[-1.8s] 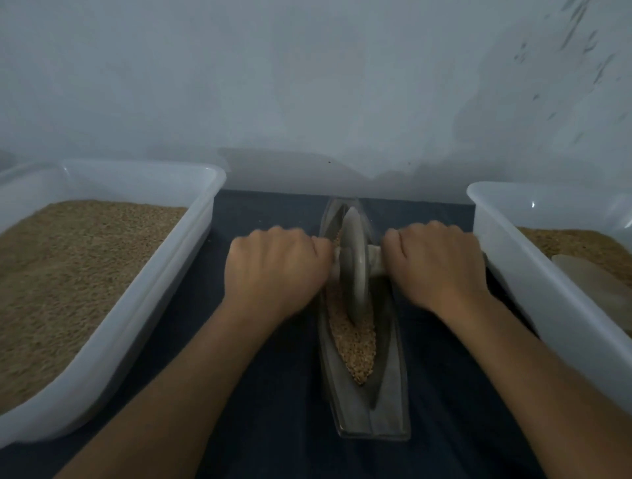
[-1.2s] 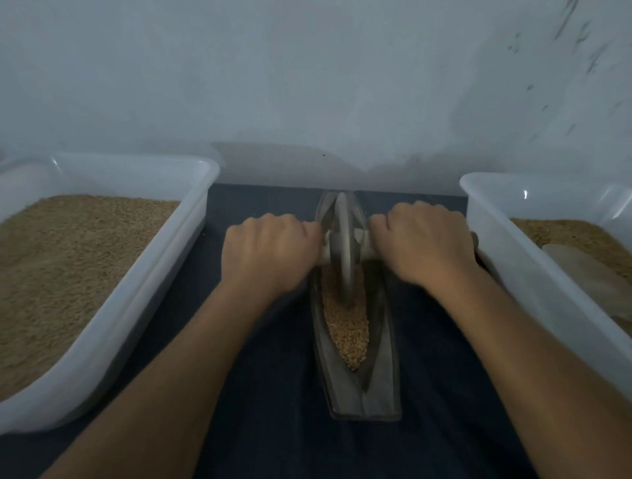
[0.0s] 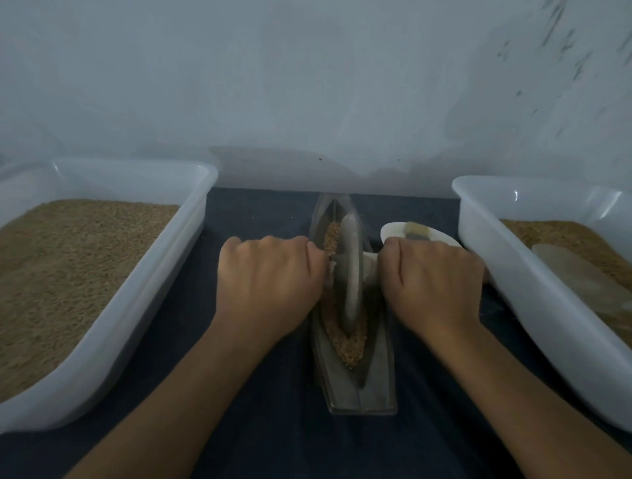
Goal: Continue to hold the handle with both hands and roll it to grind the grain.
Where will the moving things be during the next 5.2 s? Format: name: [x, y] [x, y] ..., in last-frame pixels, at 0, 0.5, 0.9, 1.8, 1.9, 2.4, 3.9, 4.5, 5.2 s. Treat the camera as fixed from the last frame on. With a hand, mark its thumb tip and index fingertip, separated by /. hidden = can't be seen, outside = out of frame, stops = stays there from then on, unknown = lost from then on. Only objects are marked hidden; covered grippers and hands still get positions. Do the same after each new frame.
metal grinding wheel with handle: [351, 271] [342, 237] [351, 275] [344, 272] [346, 251] [343, 244] [344, 231] [347, 272] [344, 254]
left hand: [289, 260]/[286, 279] [310, 220]/[295, 227] [296, 261]/[288, 278] [301, 256]/[289, 283] [307, 239]/[292, 253] [299, 232]/[291, 241] [316, 208]/[296, 221] [297, 256]/[285, 281] [300, 247]/[293, 256]
right hand: [398, 235]/[404, 282] [379, 214]/[387, 234] [395, 239]/[399, 280] [388, 235]/[395, 274] [383, 215]/[394, 251] [377, 210]/[390, 242] [380, 225]/[384, 226] [393, 232]/[399, 276] [389, 220]/[396, 260]

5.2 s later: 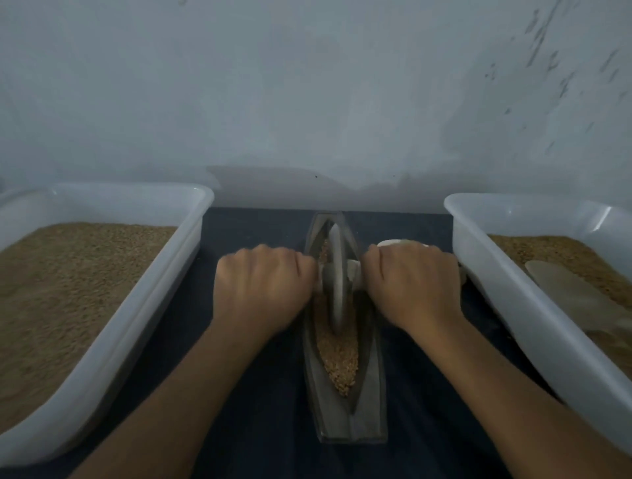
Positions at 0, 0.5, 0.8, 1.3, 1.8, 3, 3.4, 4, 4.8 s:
metal grinding wheel with handle: [338, 276] [343, 252] [338, 260] [338, 259] [333, 272] [342, 290] [333, 242] [335, 278] [346, 286]
left hand: [294, 269]/[287, 278] [316, 224]/[289, 239] [298, 249]/[290, 257] [308, 239]/[293, 246] [291, 263]/[280, 278] [290, 269]/[283, 296] [299, 231]/[283, 237] [283, 277]/[276, 289] [286, 272]/[281, 294]
right hand: [381, 241]/[390, 281] [373, 243]/[379, 246] [374, 236]/[382, 252] [373, 232]/[385, 256] [376, 237]/[388, 276] [385, 255]/[391, 294] [360, 220]/[372, 237] [376, 244]/[388, 287] [387, 257]/[393, 298]

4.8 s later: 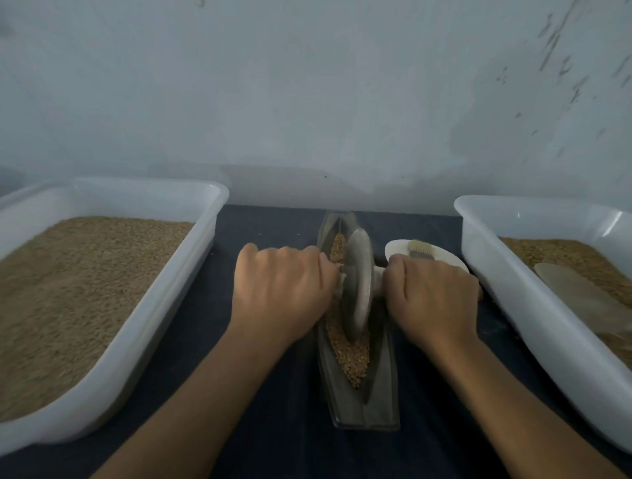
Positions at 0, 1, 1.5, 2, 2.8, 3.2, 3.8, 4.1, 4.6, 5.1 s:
metal grinding wheel with handle: [358, 282] [354, 285] [345, 244] [355, 292] [356, 293] [350, 246] [350, 294] [350, 243] [349, 294] [343, 249]
left hand: [300, 268]/[296, 288] [308, 264]/[296, 291] [313, 225]/[300, 235] [313, 266]/[299, 297] [310, 268]/[299, 298] [318, 218]/[305, 241] [308, 278]/[300, 251] [322, 209]/[310, 206] [310, 277]/[301, 289] [316, 235]/[300, 243]
right hand: [399, 255]/[404, 296] [397, 256]/[403, 297] [373, 219]/[386, 241] [399, 259]/[406, 301] [401, 264]/[404, 298] [384, 232]/[392, 240] [394, 260]/[399, 299] [387, 229]/[391, 242] [393, 262]/[392, 294] [374, 222]/[384, 249]

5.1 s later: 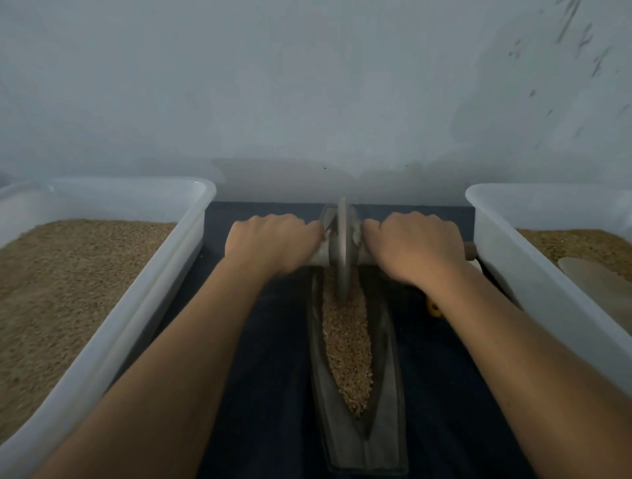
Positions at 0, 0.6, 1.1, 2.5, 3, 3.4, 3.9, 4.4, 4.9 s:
metal grinding wheel with handle: [343, 249] [354, 276] [365, 310] [342, 245] [347, 272] [340, 250] [351, 281] [354, 271] [354, 267]
left hand: [312, 234]/[295, 243] [308, 251]/[290, 263] [318, 274]/[287, 313] [304, 238]/[291, 239] [296, 255]/[281, 271] [299, 243]/[291, 244] [303, 254]/[283, 287] [299, 246]/[288, 275] [299, 246]/[286, 265]
right hand: [376, 217]/[388, 247] [390, 238]/[391, 269] [406, 274]/[415, 319] [376, 218]/[387, 233] [387, 232]/[404, 270] [377, 222]/[389, 242] [395, 247]/[408, 288] [389, 243]/[403, 271] [391, 239]/[405, 264]

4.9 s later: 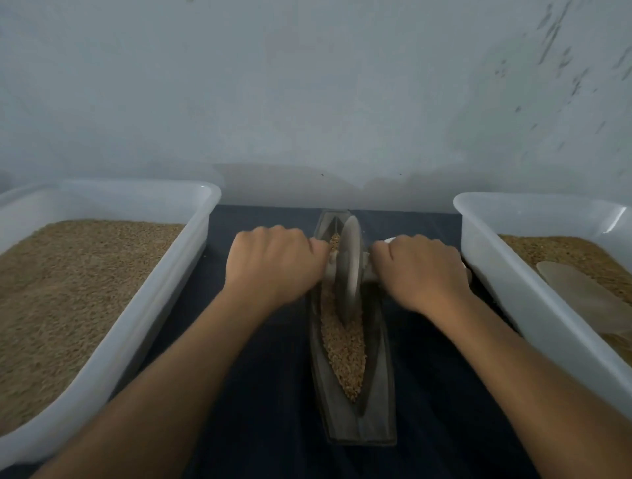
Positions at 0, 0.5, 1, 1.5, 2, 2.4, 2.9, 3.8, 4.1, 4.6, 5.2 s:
metal grinding wheel with handle: [350, 267] [344, 290] [346, 266] [350, 307] [349, 260] [351, 307] [344, 246] [344, 248] [350, 295] [337, 245] [361, 301]
left hand: [299, 247]/[287, 263] [297, 266]/[285, 299] [301, 243]/[286, 263] [303, 287]/[286, 314] [309, 234]/[292, 252] [303, 282]/[285, 309] [311, 224]/[290, 235] [307, 230]/[295, 236] [299, 272]/[283, 304] [301, 229]/[283, 241] [310, 268]/[289, 305]
right hand: [384, 242]/[397, 265] [385, 256]/[396, 296] [380, 235]/[394, 273] [399, 284]/[407, 308] [386, 237]/[397, 276] [399, 287]/[408, 311] [381, 232]/[388, 238] [381, 226]/[388, 246] [396, 273]/[401, 301] [372, 219]/[385, 250] [401, 282]/[406, 315]

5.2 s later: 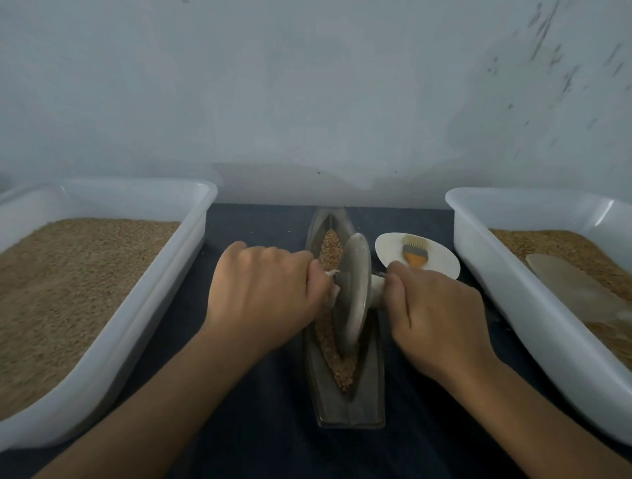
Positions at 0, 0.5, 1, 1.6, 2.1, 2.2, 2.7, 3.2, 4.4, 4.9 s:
metal grinding wheel with handle: [354, 291] [338, 264] [341, 264] [344, 295] [326, 245] [328, 250] [341, 276] [334, 266] [341, 294] [340, 250]
left hand: [305, 260]/[284, 296] [289, 259]/[280, 268] [305, 245]/[284, 255] [297, 273]/[281, 305] [292, 239]/[283, 245] [288, 237]/[278, 249] [295, 266]/[284, 282] [285, 262]/[281, 272] [289, 274]/[277, 306] [306, 233]/[284, 242]
right hand: [392, 273]/[398, 305] [377, 235]/[388, 270] [378, 235]/[391, 269] [387, 262]/[391, 295] [357, 210]/[374, 238] [362, 213]/[377, 242] [379, 241]/[391, 278] [374, 232]/[387, 272] [386, 261]/[395, 295] [377, 226]/[387, 255]

